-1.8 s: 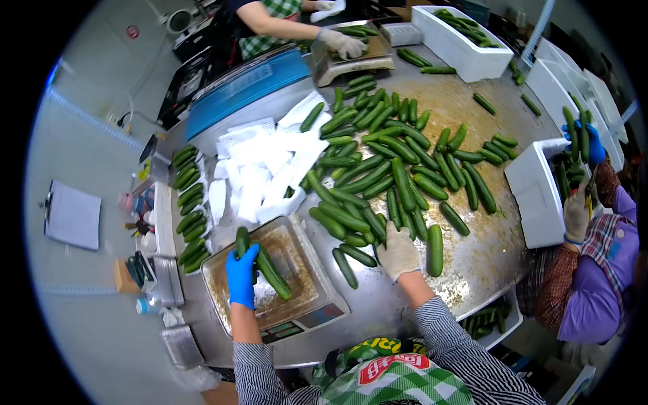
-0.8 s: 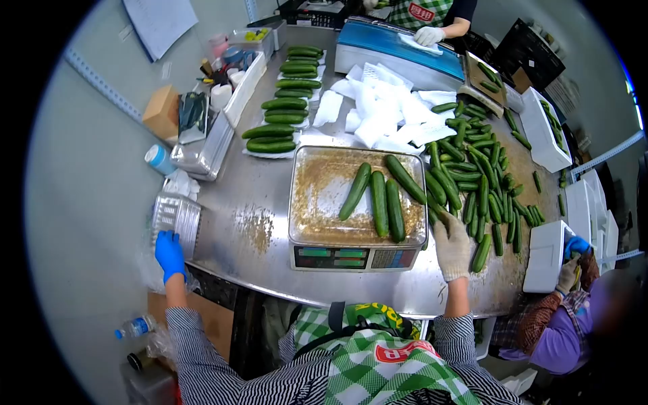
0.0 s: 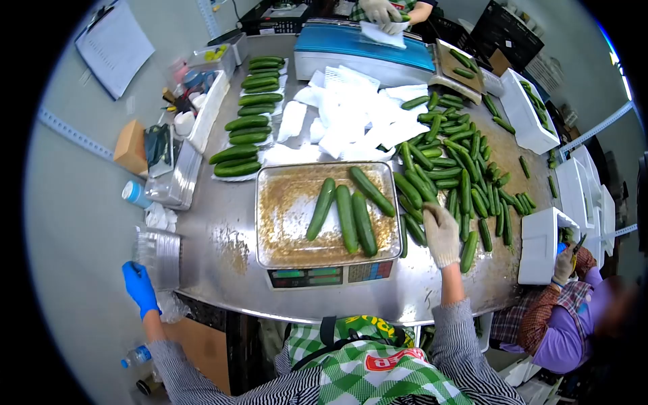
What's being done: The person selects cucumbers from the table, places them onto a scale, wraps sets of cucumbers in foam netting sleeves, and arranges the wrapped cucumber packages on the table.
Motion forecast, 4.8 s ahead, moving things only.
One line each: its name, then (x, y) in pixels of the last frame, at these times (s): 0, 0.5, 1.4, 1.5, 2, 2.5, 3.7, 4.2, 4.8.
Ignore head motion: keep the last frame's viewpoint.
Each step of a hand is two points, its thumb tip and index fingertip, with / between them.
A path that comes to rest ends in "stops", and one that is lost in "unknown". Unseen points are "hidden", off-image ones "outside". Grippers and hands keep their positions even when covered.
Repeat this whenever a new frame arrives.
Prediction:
green cucumber: (346, 219) (346, 219) (346, 219) (346, 219) (346, 219) (346, 219) (343, 202) (393, 189) (337, 224)
green cucumber: (363, 223) (363, 223) (363, 223) (363, 223) (363, 223) (362, 219) (353, 190) (411, 203) (342, 209)
green cucumber: (372, 191) (372, 191) (372, 191) (372, 191) (372, 191) (372, 191) (355, 171) (429, 191) (339, 192)
clear plastic tray: (155, 258) (178, 228) (285, 204) (295, 233) (324, 295) (283, 285) (268, 239) (318, 190) hidden
white foam net sleeve: (373, 145) (368, 145) (374, 189) (382, 186) (321, 285) (283, 279) (255, 234) (314, 178) (318, 206)
left hand: (138, 263)/(136, 264) (190, 239)/(188, 246) (270, 250)/(266, 242) (284, 278)/(287, 267) (307, 316)/(309, 310) (273, 314)/(273, 309) (237, 272)/(248, 262) (296, 217)/(308, 198) (336, 238)/(347, 225)
right hand: (427, 213)/(427, 206) (382, 149)/(375, 137) (386, 190)/(384, 181) (381, 208)/(384, 194) (327, 320)/(318, 292) (365, 237)/(379, 211) (350, 216)/(368, 169) (432, 198)/(406, 172) (353, 230)/(352, 191)

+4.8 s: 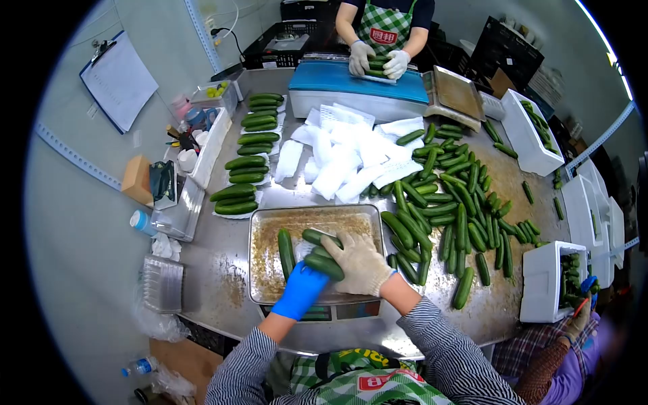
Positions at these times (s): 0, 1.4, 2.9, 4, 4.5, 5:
green cucumber: (287, 253) (287, 253) (287, 253) (287, 253) (280, 235) (288, 272)
green cucumber: (324, 265) (326, 281) (323, 272) (339, 268) (333, 264) (333, 264)
green cucumber: (326, 253) (337, 274) (336, 264) (337, 248) stops
green cucumber: (321, 238) (339, 240) stops
clear plastic tray: hidden (320, 263) (329, 266) (338, 260) (332, 253) (332, 253)
white foam net sleeve: (305, 249) (314, 253) (308, 246) (331, 255) (323, 253) (323, 253)
left hand: (322, 279)/(333, 267) (318, 281)/(324, 269) (310, 283)/(315, 282) (322, 278)/(307, 241) (317, 271)/(295, 233) (275, 292)/(281, 283)
right hand: (334, 274)/(332, 238) (348, 259)/(351, 244) (334, 293)/(343, 275) (348, 286)/(378, 263) (344, 267)/(368, 243) (286, 289)/(296, 262)

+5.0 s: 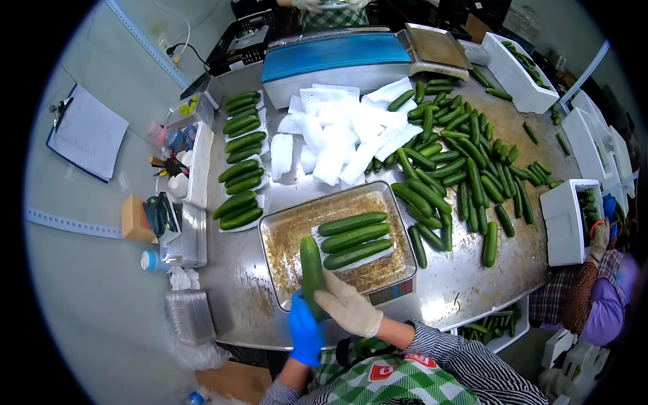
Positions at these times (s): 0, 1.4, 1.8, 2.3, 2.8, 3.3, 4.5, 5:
green cucumber: (312, 275) (324, 251) (327, 252) (336, 243) (324, 246) (325, 246) (325, 243) (321, 241)
green cucumber: (357, 254) (344, 258) (318, 262) (340, 254) (334, 258) (335, 257) (336, 257) (328, 257)
green cucumber: (355, 238) (345, 231) (339, 234) (349, 228) hidden hidden hidden hidden
green cucumber: (352, 224) (334, 220) (330, 224) (342, 221) (338, 225) (341, 225) (339, 222) (330, 224)
clear plastic tray: (354, 243) (337, 241) (328, 245) (337, 241) (331, 245) stops
white foam net sleeve: (344, 245) (351, 234) (320, 229) (327, 226) (333, 223) (337, 221) (338, 221) (340, 228)
left hand: (304, 299)/(307, 288) (290, 243)/(298, 228) (284, 244)/(287, 232) (316, 225)/(318, 217) (310, 222)/(314, 220) (313, 220)/(315, 219) stops
right hand: (314, 297)/(317, 264) (347, 253)/(394, 209) (347, 250)/(371, 207) (365, 232)/(365, 216) (364, 218)/(360, 222) (365, 222)/(362, 221) (368, 214)/(366, 217) (386, 219)/(380, 216)

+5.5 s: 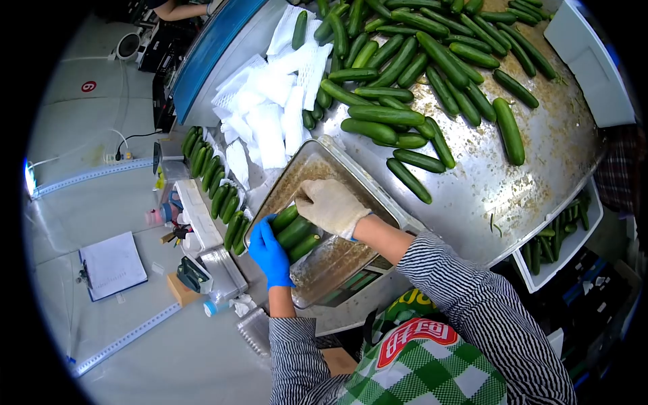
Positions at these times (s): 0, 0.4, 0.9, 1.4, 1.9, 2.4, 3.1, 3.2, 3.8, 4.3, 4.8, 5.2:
green cucumber: (296, 231) (294, 230) (295, 230) (290, 231) (294, 229) (294, 228) (278, 245) (278, 244) (272, 239) (274, 251) (268, 255) (229, 306)
green cucumber: (304, 247) (303, 247) (302, 246) (298, 243) (302, 244) (303, 243) (285, 264) (285, 265) (277, 258) (280, 264) (276, 267) (233, 314)
green cucumber: hidden hidden hidden hidden hidden hidden hidden hidden hidden (279, 251) (265, 259) hidden
green cucumber: (285, 218) (284, 219) (284, 219) (282, 218) (285, 218) (284, 216) (271, 227) (272, 227) (269, 223) (266, 234) (259, 241) (225, 293)
clear plastic tray: (300, 230) (298, 230) (299, 229) (292, 230) (300, 226) (298, 229) (277, 249) (277, 248) (271, 246) (272, 252) (267, 256) (228, 306)
white foam net sleeve: (307, 225) (308, 223) (307, 214) (290, 210) (306, 209) (303, 205) (294, 211) (294, 210) (300, 253) (271, 254) (264, 260) (237, 306)
left hand: (264, 223)/(272, 218) (262, 225)/(271, 219) (262, 225)/(270, 219) (265, 224)/(272, 219) (262, 225)/(271, 219) (264, 222)/(270, 218) (262, 226)/(267, 222) (263, 226)/(267, 221) (260, 226)/(265, 220) (277, 272)/(266, 261) (272, 279)/(246, 261) (251, 310)/(231, 300)
right hand: (297, 201)/(305, 197) (300, 203)/(302, 203) (304, 194)/(307, 196) (301, 206)/(304, 197) (321, 178)/(322, 173) (317, 217)/(320, 210) (313, 252)/(312, 232) (313, 255)/(311, 233) (311, 228)/(318, 221) (289, 222)/(287, 190) (267, 235)/(267, 219) (236, 286)/(234, 270)

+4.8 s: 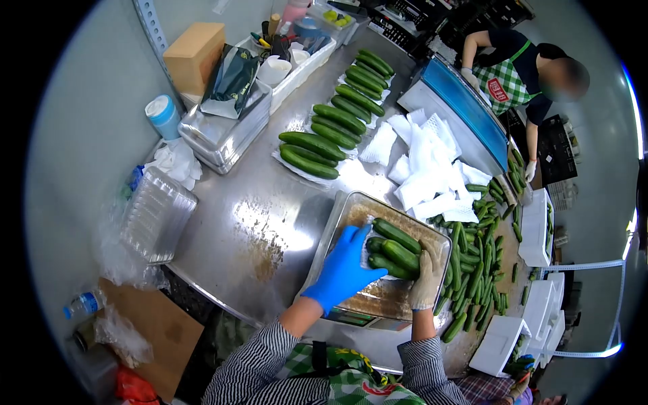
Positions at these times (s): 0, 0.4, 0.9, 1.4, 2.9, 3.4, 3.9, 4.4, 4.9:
green cucumber: (399, 255) (290, 215) (272, 187) (292, 195) (301, 155) stops
green cucumber: (391, 267) (285, 232) (269, 201) (288, 207) (296, 167) stops
green cucumber: (397, 235) (295, 194) (278, 174) (286, 178) (305, 145) stops
clear plastic tray: (391, 251) (286, 213) (272, 190) (282, 194) (300, 160) stops
white foam net sleeve: (371, 241) (257, 205) (259, 199) (283, 212) hidden hidden hidden hidden hidden
tray of cucumbers on foam netting: (311, 155) (311, 155) (311, 155) (309, 154) (328, 130) stops
green cucumber: hidden hidden hidden hidden (500, 292) (492, 281) (463, 297) (447, 329) (447, 329)
green cucumber: hidden hidden hidden hidden (460, 286) (460, 286) (460, 286) (462, 267) (427, 222)
left hand: (384, 272)/(370, 225) (272, 238)/(254, 187) (257, 202)/(235, 166) (281, 220)/(288, 179) (287, 182)/(306, 137) (460, 285)/(468, 265) (448, 308)/(442, 305) (451, 293)/(441, 281) (437, 275)/(422, 263)
right hand: (424, 253)/(423, 242) (321, 213)/(334, 199) (295, 178)/(312, 184) (331, 156)/(332, 145) (453, 323)/(457, 316) (480, 288)/(485, 284) (484, 296)/(485, 290) (481, 272)/(473, 269) (446, 242)/(444, 236)

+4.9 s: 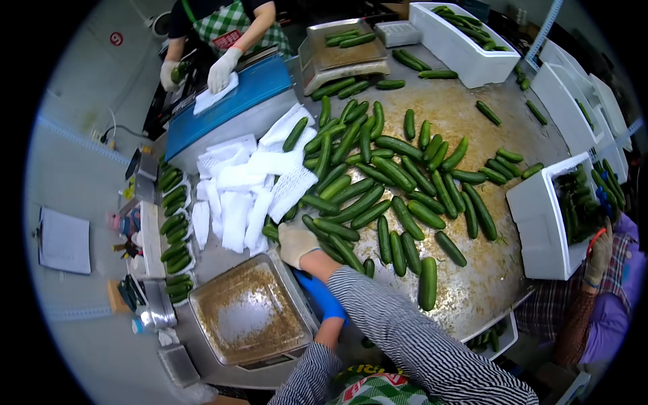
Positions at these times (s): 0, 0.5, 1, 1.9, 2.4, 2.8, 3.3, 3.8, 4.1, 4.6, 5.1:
green cucumber: (390, 311) (390, 311) (390, 311) (359, 233) hidden hidden hidden hidden hidden hidden hidden
green cucumber: (283, 286) (257, 304) (231, 330) stops
green cucumber: (273, 233) (272, 258) (249, 310) stops
green cucumber: hidden (268, 275) (244, 322) stops
green cucumber: (456, 154) (456, 154) (456, 154) (462, 151) (325, 215) (251, 299) stops
white foam net sleeve: (291, 192) (291, 192) (291, 192) (291, 192) (291, 192) (291, 187) (323, 300) (336, 331) (323, 329) (324, 345) (291, 334)
clear plastic tray: (178, 366) (178, 366) (178, 366) (178, 366) (178, 366) (178, 366) (178, 366) (178, 366) (174, 358) (176, 361) (217, 375)
left hand: (315, 272)/(298, 272) (274, 331)/(258, 315) (261, 333)/(239, 325) (369, 273)/(354, 248) (372, 333)/(367, 314) (336, 359)/(331, 346) (289, 362)/(258, 344) (206, 373)/(193, 370) (180, 369)/(178, 367) (178, 367)/(179, 368) (216, 391)/(212, 386)
right hand: (285, 241)/(287, 233) (273, 273)/(273, 255) (334, 323)/(335, 301) (456, 158)/(469, 160) (336, 235)/(335, 204) (288, 208)/(277, 186) (301, 320)/(297, 311) (316, 364)/(324, 343) (302, 370)/(311, 351) (309, 373)/(312, 360) (276, 373)/(276, 354)

